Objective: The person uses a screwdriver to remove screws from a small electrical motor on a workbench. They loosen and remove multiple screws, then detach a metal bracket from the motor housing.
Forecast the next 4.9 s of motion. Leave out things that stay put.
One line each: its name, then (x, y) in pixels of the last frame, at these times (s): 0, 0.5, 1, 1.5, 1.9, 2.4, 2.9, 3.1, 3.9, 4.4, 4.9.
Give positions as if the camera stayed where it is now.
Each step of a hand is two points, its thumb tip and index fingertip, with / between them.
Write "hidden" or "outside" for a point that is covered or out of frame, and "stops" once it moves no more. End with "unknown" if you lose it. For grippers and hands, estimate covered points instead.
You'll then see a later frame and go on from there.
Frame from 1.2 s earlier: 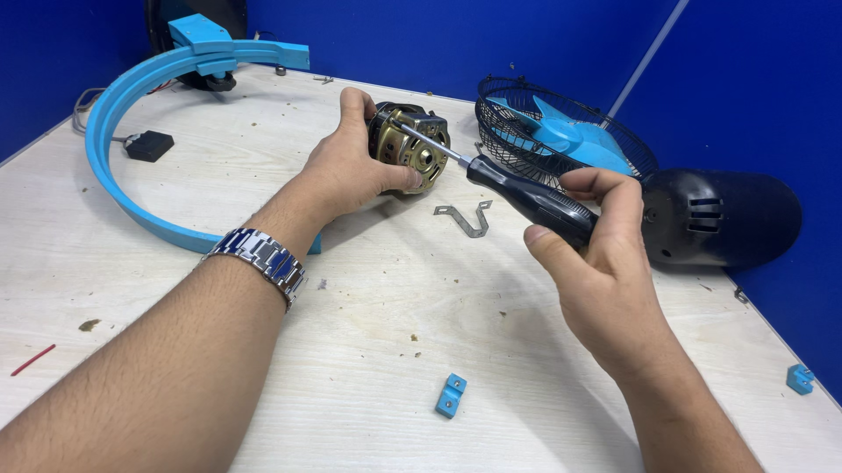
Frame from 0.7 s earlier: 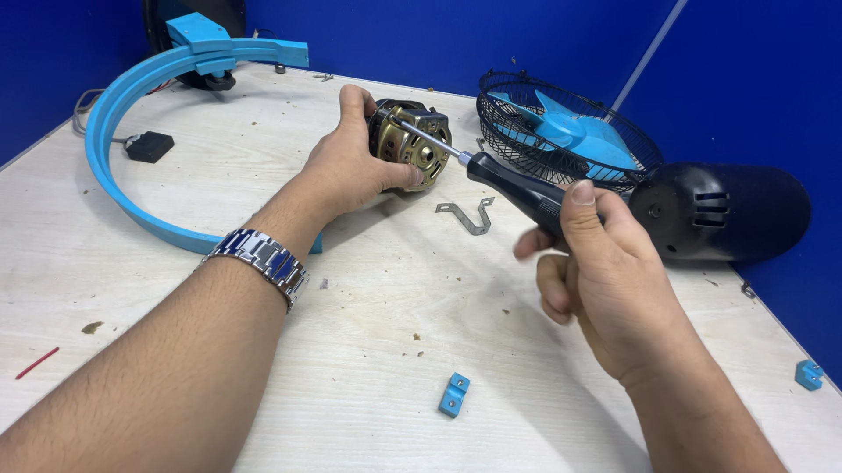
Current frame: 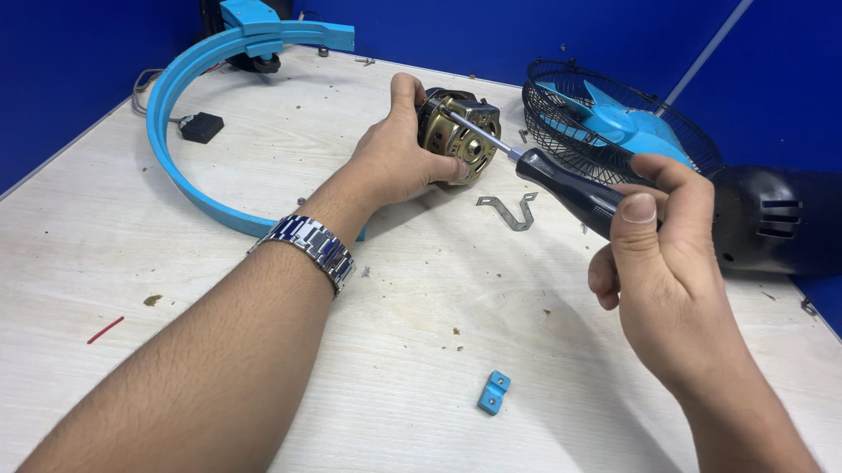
black-handled screwdriver: (559, 183) (559, 182) (558, 186) (562, 186) (555, 182) (552, 198) (543, 200) (547, 198) (545, 208) (602, 174) (579, 158)
right hand: (634, 191)/(629, 174) (614, 228)/(627, 185) (601, 239)/(614, 205) (609, 226)/(610, 214) (598, 242)/(603, 213) (646, 208)/(611, 203) (590, 244)/(620, 204) (579, 257)/(584, 242) (583, 254)/(616, 214) (677, 186)/(670, 182) (631, 179)/(661, 169)

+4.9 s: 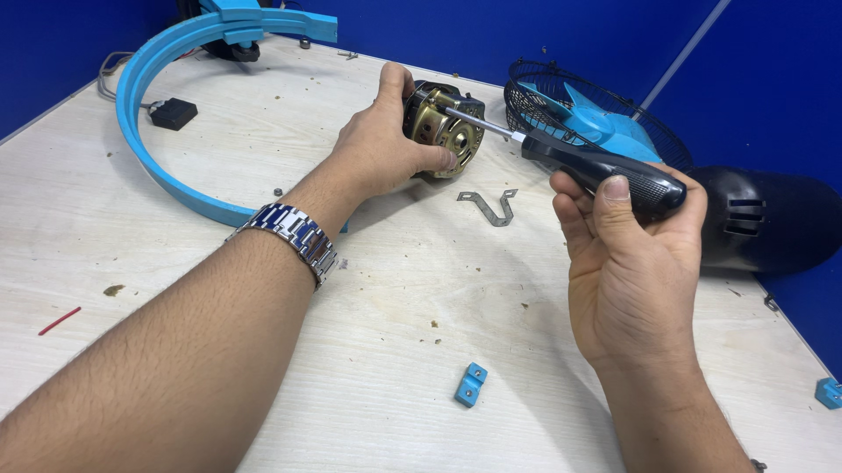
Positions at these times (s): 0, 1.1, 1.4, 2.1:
right hand: (611, 175)/(639, 166) (596, 186)/(631, 171) stops

